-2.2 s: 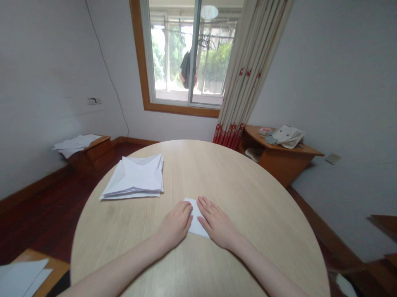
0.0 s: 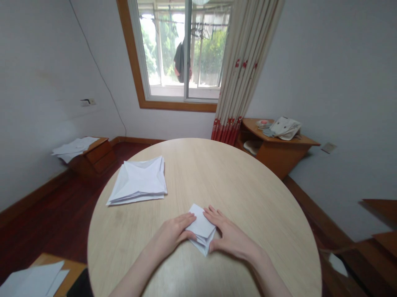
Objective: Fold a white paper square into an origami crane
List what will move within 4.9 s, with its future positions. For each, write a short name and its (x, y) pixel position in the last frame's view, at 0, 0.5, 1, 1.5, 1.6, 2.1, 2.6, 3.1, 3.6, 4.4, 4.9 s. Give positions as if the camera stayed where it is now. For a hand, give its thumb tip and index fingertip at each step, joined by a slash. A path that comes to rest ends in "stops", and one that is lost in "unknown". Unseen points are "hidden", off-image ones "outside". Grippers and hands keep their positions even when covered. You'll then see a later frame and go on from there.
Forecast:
left hand: (196, 235)/(199, 218) (197, 239)/(198, 214) (186, 222)/(193, 208) (185, 217)/(190, 206) (185, 217)/(187, 204) (182, 220)/(192, 218) (186, 225)/(196, 217) (186, 228)/(198, 222) (187, 237)/(199, 223) (188, 232)/(191, 224) (187, 233)/(191, 222)
right hand: (204, 248)/(201, 211) (214, 225)/(202, 214) (211, 218)/(204, 209) (214, 217)/(206, 211) (214, 216)/(207, 211) (215, 220)/(204, 217) (213, 221)/(201, 212) (209, 224)/(199, 220) (209, 227)/(198, 224) (209, 225)/(207, 226) (213, 228)/(207, 225)

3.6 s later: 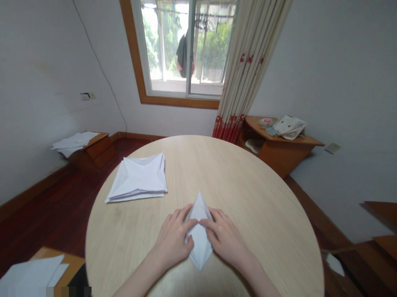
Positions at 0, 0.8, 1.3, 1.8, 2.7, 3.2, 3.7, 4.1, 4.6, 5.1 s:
white folded origami paper: (199, 231) (199, 231) (200, 231) (199, 231) (201, 223) (205, 221) stops
left hand: (186, 237)/(199, 223) (188, 232)/(191, 224) (187, 233)/(191, 222) (188, 233)/(192, 220) (186, 217)/(199, 213) (199, 225)/(199, 225) (199, 228)/(195, 230) (197, 227)/(195, 229) (194, 228)/(195, 229) (194, 233)/(201, 240)
right hand: (209, 227)/(198, 224) (210, 225)/(207, 226) (213, 228)/(207, 225) (211, 224)/(205, 224) (213, 233)/(207, 234) (211, 228)/(211, 235) (213, 225)/(214, 234) (213, 223)/(212, 231) (212, 223)/(211, 229) (211, 222)/(209, 226)

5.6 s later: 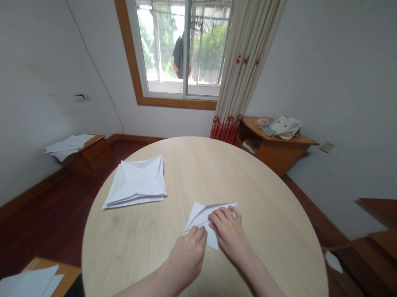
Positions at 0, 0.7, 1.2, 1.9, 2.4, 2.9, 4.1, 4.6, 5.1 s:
left hand: (197, 249)/(207, 239) (202, 250)/(211, 232) (203, 245)/(208, 231) (191, 241)/(203, 226) (191, 240)/(201, 229) (194, 236)/(199, 238) (197, 230)/(202, 215) (199, 229)/(202, 214) (197, 235)/(201, 216)
right hand: (213, 219)/(209, 221) (218, 218)/(216, 223) (218, 226)/(217, 229) (214, 232)/(204, 227) (220, 227)/(211, 222) (224, 227)/(220, 237) (224, 238)/(202, 214) (222, 238)/(203, 213) (218, 232)/(206, 213)

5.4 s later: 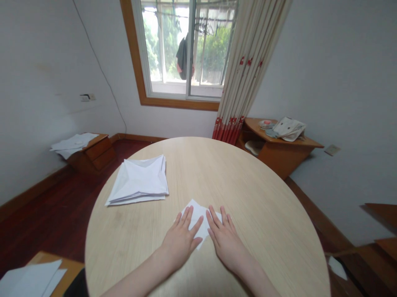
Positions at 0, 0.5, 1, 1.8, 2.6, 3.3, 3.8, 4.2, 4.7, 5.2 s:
left hand: (199, 238)/(202, 217) (199, 237)/(204, 227) (201, 234)/(203, 236) (201, 228)/(202, 231) (199, 229)/(199, 228) (192, 232)/(198, 228) (197, 232)/(203, 232) (198, 232)/(206, 233) (206, 234)/(202, 225) (201, 230)/(201, 213)
right hand: (210, 228)/(204, 212) (214, 235)/(203, 221) (214, 237)/(203, 232) (213, 227)/(208, 230) (210, 225)/(210, 224) (217, 225)/(218, 222) (222, 230)/(205, 216) (217, 232)/(204, 216) (216, 233)/(206, 224) (219, 236)/(207, 240)

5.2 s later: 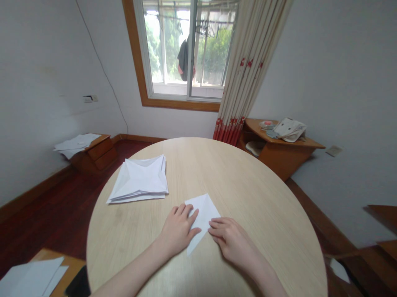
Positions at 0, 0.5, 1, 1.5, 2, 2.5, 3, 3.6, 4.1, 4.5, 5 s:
left hand: (200, 229)/(199, 212) (199, 229)/(201, 214) (198, 232)/(205, 224) (194, 225)/(204, 228) (202, 240)/(201, 230) (201, 228)/(201, 229) (198, 225)/(201, 225) (197, 226)/(201, 221) (194, 229)/(202, 224) (192, 231)/(201, 226) (186, 230)/(197, 233)
right hand: (217, 235)/(206, 238) (217, 227)/(204, 221) (213, 230)/(202, 218) (212, 235)/(201, 224) (211, 233)/(201, 229) (211, 226)/(205, 226) (207, 223)/(205, 223) (212, 221)/(207, 220) (222, 227)/(210, 222) (221, 228)/(207, 222) (212, 234)/(196, 222)

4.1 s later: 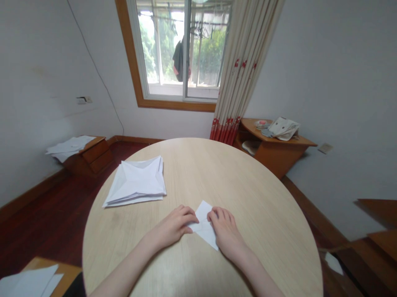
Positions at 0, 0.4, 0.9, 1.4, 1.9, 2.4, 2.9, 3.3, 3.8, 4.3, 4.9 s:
white folded origami paper: (205, 224) (204, 224) (206, 221) (207, 220) (206, 218) (201, 211) (203, 215) (205, 223) (203, 234) (201, 235) (200, 235)
left hand: (193, 229)/(201, 224) (191, 231)/(200, 226) (185, 231)/(196, 233) (186, 225)/(196, 226) (188, 219)/(193, 215) (194, 216)/(195, 208) (197, 216)/(196, 219) (198, 217)/(196, 218) (199, 218)/(194, 207) (193, 222)/(197, 222) (191, 222)/(197, 221)
right hand: (221, 226)/(208, 222) (219, 227)/(205, 222) (211, 234)/(195, 222) (200, 240)/(194, 221) (204, 231)/(197, 223) (209, 222)/(200, 217) (209, 221)/(203, 226) (209, 221)/(206, 230) (208, 219)/(208, 226) (212, 224)/(210, 225) (211, 228)/(206, 225)

